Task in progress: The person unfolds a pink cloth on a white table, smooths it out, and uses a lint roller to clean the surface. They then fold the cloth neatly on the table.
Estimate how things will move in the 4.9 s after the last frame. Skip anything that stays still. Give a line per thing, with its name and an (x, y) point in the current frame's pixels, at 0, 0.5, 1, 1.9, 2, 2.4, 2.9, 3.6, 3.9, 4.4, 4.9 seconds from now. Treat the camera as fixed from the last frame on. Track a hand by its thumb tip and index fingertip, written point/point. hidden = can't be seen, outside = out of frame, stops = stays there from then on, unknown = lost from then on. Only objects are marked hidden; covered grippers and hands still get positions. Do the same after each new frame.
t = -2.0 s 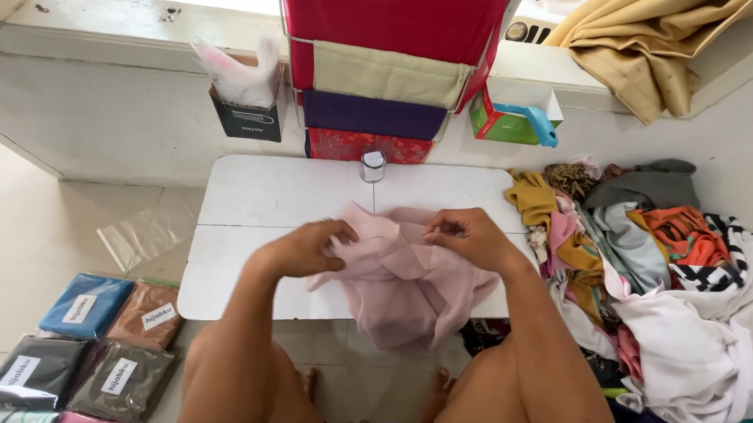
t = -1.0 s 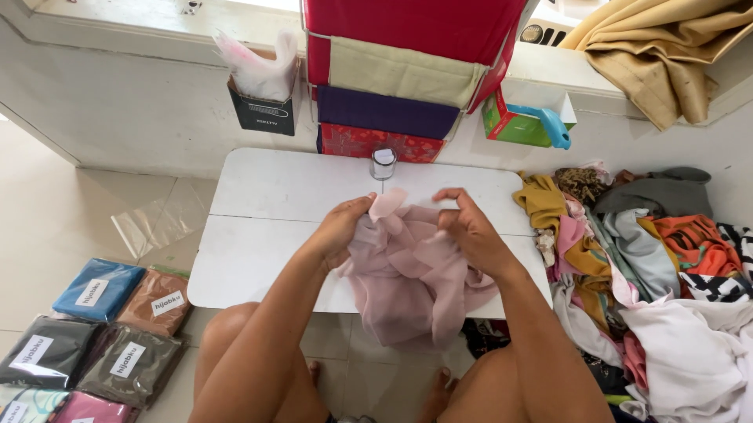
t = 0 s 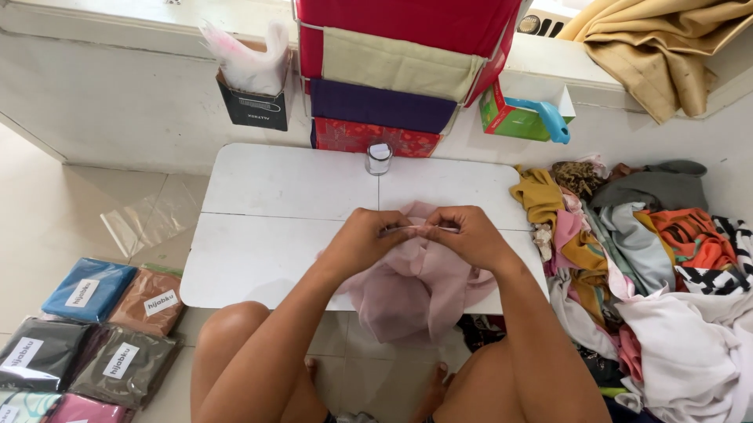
pink cloth: (412, 280) (409, 278) (408, 274) (409, 278) (408, 279) (420, 268) (436, 258) (429, 270) (427, 267) (412, 266) (387, 275)
left hand: (412, 237)/(418, 232) (401, 214)/(411, 215) (416, 221)/(409, 214) (409, 228)/(408, 224) (407, 229)/(408, 224) (399, 226)/(400, 212) (252, 217)/(276, 181) (255, 239)/(282, 233) (294, 227)/(277, 230) (251, 209)/(259, 196) (280, 225)/(294, 184)
right hand: (418, 234)/(418, 234) (428, 234)/(419, 206) (424, 213)/(423, 205) (417, 217)/(422, 204) (417, 215)/(428, 186) (470, 184)/(466, 186) (672, 181)/(671, 184) (637, 179)/(635, 184) (628, 176)/(624, 181) (607, 174)/(609, 179) (449, 205)/(448, 205)

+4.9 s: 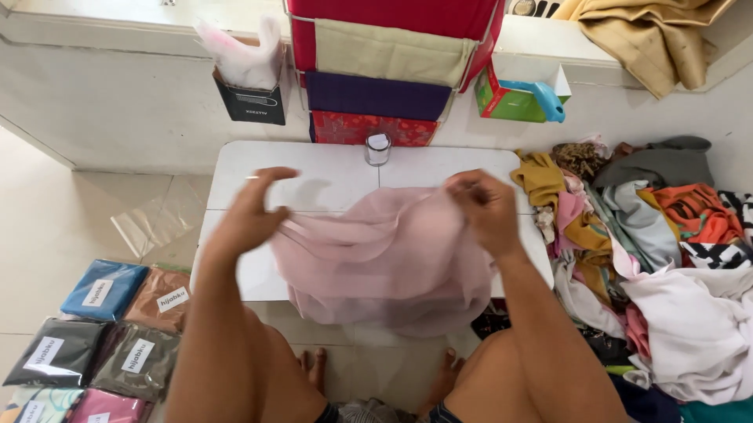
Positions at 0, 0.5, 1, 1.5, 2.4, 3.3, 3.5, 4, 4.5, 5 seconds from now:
pink cloth: (388, 258) (385, 256) (378, 250) (335, 241) (330, 252) (376, 245) (378, 241) (371, 239) (372, 246) (375, 250)
left hand: (282, 214)/(294, 173) (396, 211)/(394, 206) (333, 164)/(340, 167) (142, 141)/(158, 147) (47, 202)/(53, 180) (410, 225)/(401, 202) (391, 213)/(382, 195) (382, 198)/(369, 191) (383, 188)/(375, 188) (405, 202)/(396, 200)
right hand: (447, 186)/(446, 186) (398, 197)/(397, 182) (394, 226)/(394, 224) (427, 214)/(421, 208) (542, 201)/(537, 190) (440, 230)/(444, 210) (457, 222)/(452, 209) (470, 199)/(466, 196) (410, 277)/(400, 282) (403, 228)/(403, 223)

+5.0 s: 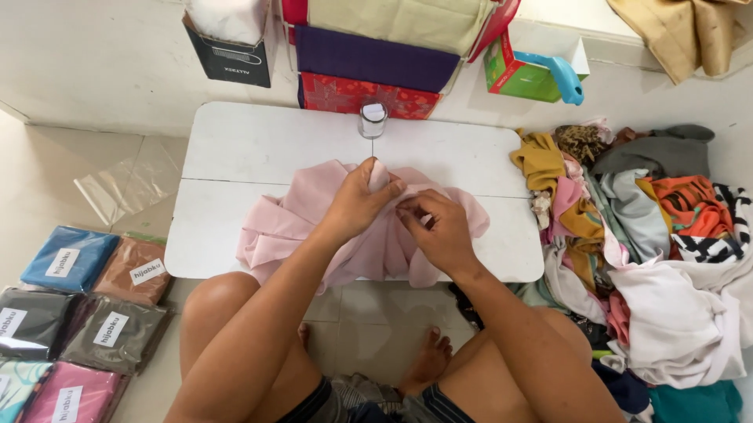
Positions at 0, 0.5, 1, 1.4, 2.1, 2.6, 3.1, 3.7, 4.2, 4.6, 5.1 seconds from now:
pink cloth: (367, 235) (361, 235) (358, 233) (359, 231) (351, 236) (352, 235) (353, 227) (347, 233) (338, 218) (356, 208) (371, 211)
left hand: (402, 185)/(392, 182) (391, 194)/(381, 191) (401, 210)/(398, 204) (391, 196)/(390, 193) (361, 175)/(360, 176) (355, 173)/(356, 172) (358, 176)/(360, 175) (346, 166)/(345, 169) (300, 147)/(296, 149) stops
right hand: (399, 213)/(399, 207) (422, 195)/(421, 192) (420, 202)/(420, 197) (406, 203)/(406, 201) (409, 208)/(421, 194) (420, 197)/(405, 194) (466, 171)/(459, 164) (371, 236)/(371, 224) (410, 220)/(412, 216) (451, 211)/(466, 211) (466, 186)/(490, 148)

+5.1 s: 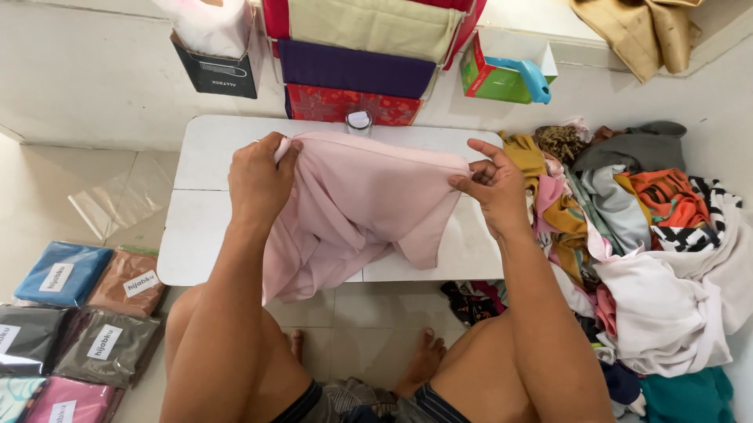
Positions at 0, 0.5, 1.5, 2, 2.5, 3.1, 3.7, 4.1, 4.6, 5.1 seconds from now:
pink cloth: (359, 209) (357, 218) (346, 211) (343, 217) (321, 224) (320, 222) (319, 222) (317, 222) (323, 226) (317, 229)
left hand: (289, 149)/(288, 155) (299, 170)/(296, 172) (281, 158)/(282, 156) (282, 173)/(283, 165) (404, 225)/(401, 167) (405, 202)/(403, 194) (403, 206)/(404, 193) (375, 174)/(370, 132) (387, 203)/(365, 156) (380, 220)/(376, 216)
right hand: (449, 181)/(470, 145) (462, 168)/(478, 145) (442, 175)/(461, 143) (458, 177)/(473, 149) (414, 212)/(416, 182) (417, 198)/(412, 181) (406, 190)/(405, 191) (395, 226)/(395, 223) (393, 214)/(393, 211) (379, 235)/(380, 232)

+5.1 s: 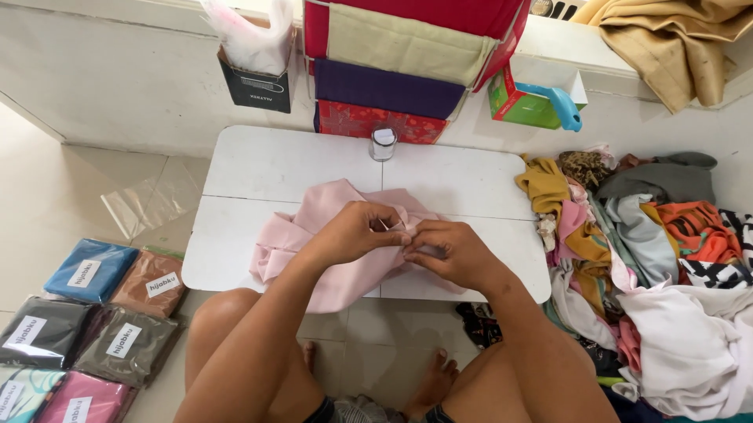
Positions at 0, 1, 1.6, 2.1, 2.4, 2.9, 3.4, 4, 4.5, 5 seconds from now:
pink cloth: (344, 247) (371, 233) (377, 228) (381, 219) (380, 217) (378, 215) (374, 223) (285, 251) (329, 223) (404, 209)
left hand: (405, 241)/(401, 237) (248, 149)/(253, 133) (349, 187)/(352, 193) (403, 223)/(403, 221) (408, 222)/(406, 221) (404, 224)/(402, 222) (386, 267)/(382, 270) outside/(11, 211) outside outside
right hand: (405, 257)/(406, 254) (586, 178)/(571, 174) (497, 196)/(497, 191) (413, 220)/(413, 217) (408, 221)/(406, 218) (440, 201)/(399, 223) (402, 234)/(389, 257) (425, 231)/(451, 233) (663, 230)/(685, 217) (746, 182)/outside

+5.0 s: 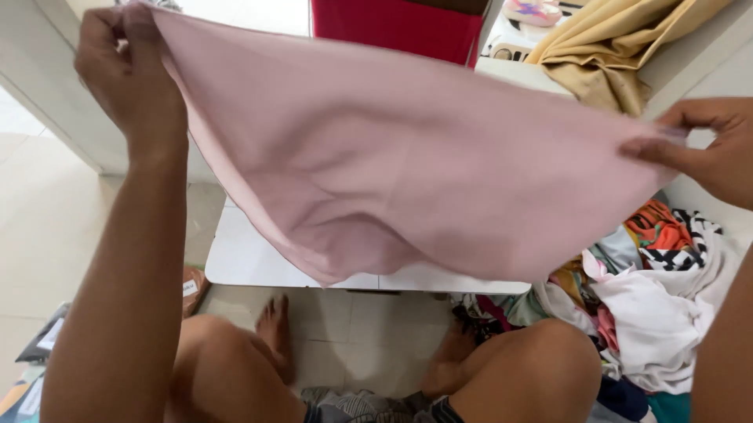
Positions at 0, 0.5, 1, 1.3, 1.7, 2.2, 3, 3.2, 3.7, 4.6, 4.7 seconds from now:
pink cloth: (388, 165) (423, 193) (403, 216) (367, 175) (357, 172) (415, 216) (322, 210) (323, 210) (330, 211) (354, 202) (353, 203)
left hand: (129, 4)/(141, 37) (273, 76)/(273, 91) (414, 133)/(418, 137) (210, 85)/(208, 88) (118, 87)/(107, 116) (131, 66)/(130, 93) (138, 122)/(141, 134) (143, 116)/(146, 127) (170, 105)/(170, 115) (161, 100)/(163, 109) (171, 98)/(173, 108)
right hand: (623, 143)/(649, 150) (677, 132)/(667, 114) (423, 190)/(423, 164) (534, 185)/(539, 168) (570, 227)/(591, 216) (574, 232)/(581, 227) (475, 207)/(482, 200) (481, 201)/(493, 190) (512, 237)/(519, 230) (535, 194)/(554, 177) (539, 197)/(546, 168)

